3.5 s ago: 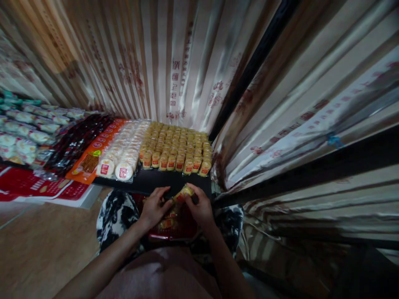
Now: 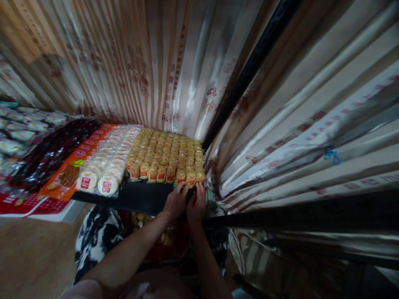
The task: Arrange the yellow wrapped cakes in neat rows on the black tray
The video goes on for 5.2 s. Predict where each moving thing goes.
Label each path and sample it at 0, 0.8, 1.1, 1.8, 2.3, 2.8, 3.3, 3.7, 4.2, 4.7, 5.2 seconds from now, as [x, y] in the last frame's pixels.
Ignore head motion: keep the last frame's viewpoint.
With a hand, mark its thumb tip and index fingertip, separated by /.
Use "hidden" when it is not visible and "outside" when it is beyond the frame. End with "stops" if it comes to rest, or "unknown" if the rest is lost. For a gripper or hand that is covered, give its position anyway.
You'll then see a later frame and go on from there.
yellow wrapped cake: hidden hidden hidden hidden hidden [149, 232] [158, 210] [181, 196] [200, 186] [200, 182] [200, 181]
left hand: [187, 195]/[190, 185] [172, 219]/[181, 214] [148, 242]/[152, 240] [154, 242]/[152, 241] [149, 235]/[152, 235] [150, 234]/[156, 227] [158, 222]/[157, 208] [178, 203]/[180, 194] [197, 193]/[199, 183] [197, 190]/[199, 181] [195, 196]/[200, 190]
right hand: [196, 197]/[196, 183] [185, 209]/[181, 198] [155, 237]/[149, 230] [154, 225]/[156, 230] [154, 231]/[150, 230] [156, 234]/[153, 230] [163, 219]/[162, 213] [185, 213]/[190, 201] [193, 212]/[197, 197] [193, 204]/[199, 191] [191, 202]/[197, 191]

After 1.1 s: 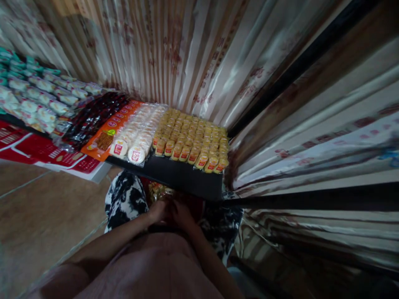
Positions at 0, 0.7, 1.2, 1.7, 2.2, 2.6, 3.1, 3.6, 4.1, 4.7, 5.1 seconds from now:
yellow wrapped cake: hidden hidden hidden [167, 202] [182, 183] [204, 176] [223, 171] stops
left hand: [166, 210]/[169, 209] [168, 212]/[166, 211] [165, 205]/[168, 206] [169, 203]/[174, 199] [185, 192]/[182, 181] [202, 180]/[204, 173] [220, 176]/[223, 168] [220, 174]/[223, 166] [217, 178]/[223, 174] [217, 179]/[223, 174] [202, 191]/[208, 192]
right hand: [174, 206]/[168, 200] [170, 198]/[171, 203] [170, 203]/[166, 201] [174, 204]/[171, 201] [188, 190]/[187, 186] [209, 190]/[214, 180] [216, 191]/[221, 179] [216, 184]/[222, 175] [213, 183]/[220, 175] [214, 184]/[219, 175] [212, 190]/[211, 180]

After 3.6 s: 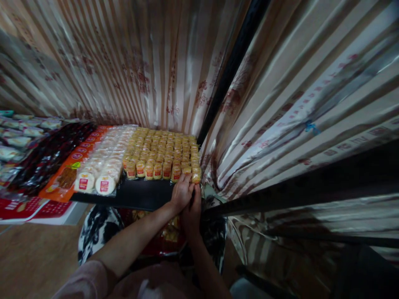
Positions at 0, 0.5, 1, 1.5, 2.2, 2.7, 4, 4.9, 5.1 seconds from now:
yellow wrapped cake: hidden hidden hidden hidden hidden hidden [157, 221] [173, 188] [179, 183]
left hand: [192, 184]/[195, 175] [190, 189]/[196, 183] [190, 190]/[196, 184] [178, 207]/[185, 206] unknown
right hand: [190, 196]/[195, 185] [188, 196]/[193, 184] [189, 196]/[193, 185] [186, 204]/[185, 193] [151, 233]/[145, 229] [151, 234]/[148, 230] [161, 217]/[157, 220] [176, 207]/[178, 198] [180, 205]/[183, 193]

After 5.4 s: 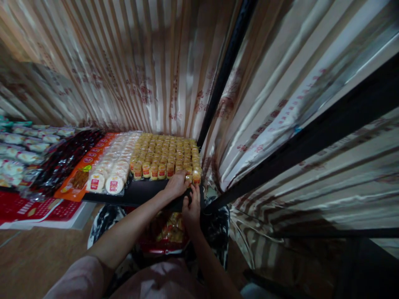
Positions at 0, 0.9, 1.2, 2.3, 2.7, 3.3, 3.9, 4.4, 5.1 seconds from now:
yellow wrapped cake: hidden hidden hidden hidden hidden hidden [152, 221] [152, 220] [172, 185]
left hand: [188, 180]/[189, 175] [185, 185]/[187, 183] [185, 190]/[189, 184] unknown

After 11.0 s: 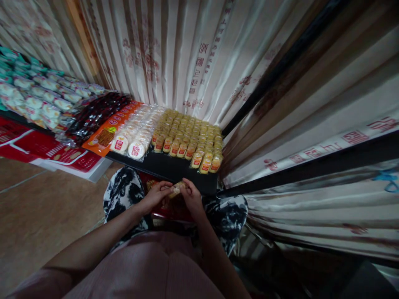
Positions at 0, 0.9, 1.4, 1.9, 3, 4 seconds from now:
yellow wrapped cake: [176, 189] [177, 181] [191, 168] [194, 166] [195, 166] [197, 168]
left hand: [175, 189]/[174, 187] [180, 178]/[177, 173] [192, 167]/[195, 161] [197, 165]/[198, 157] stops
right hand: [181, 186]/[181, 179] [188, 179]/[186, 179] [198, 180]/[199, 174] [202, 176]/[202, 169] [203, 175]/[208, 164] [202, 177]/[205, 168]

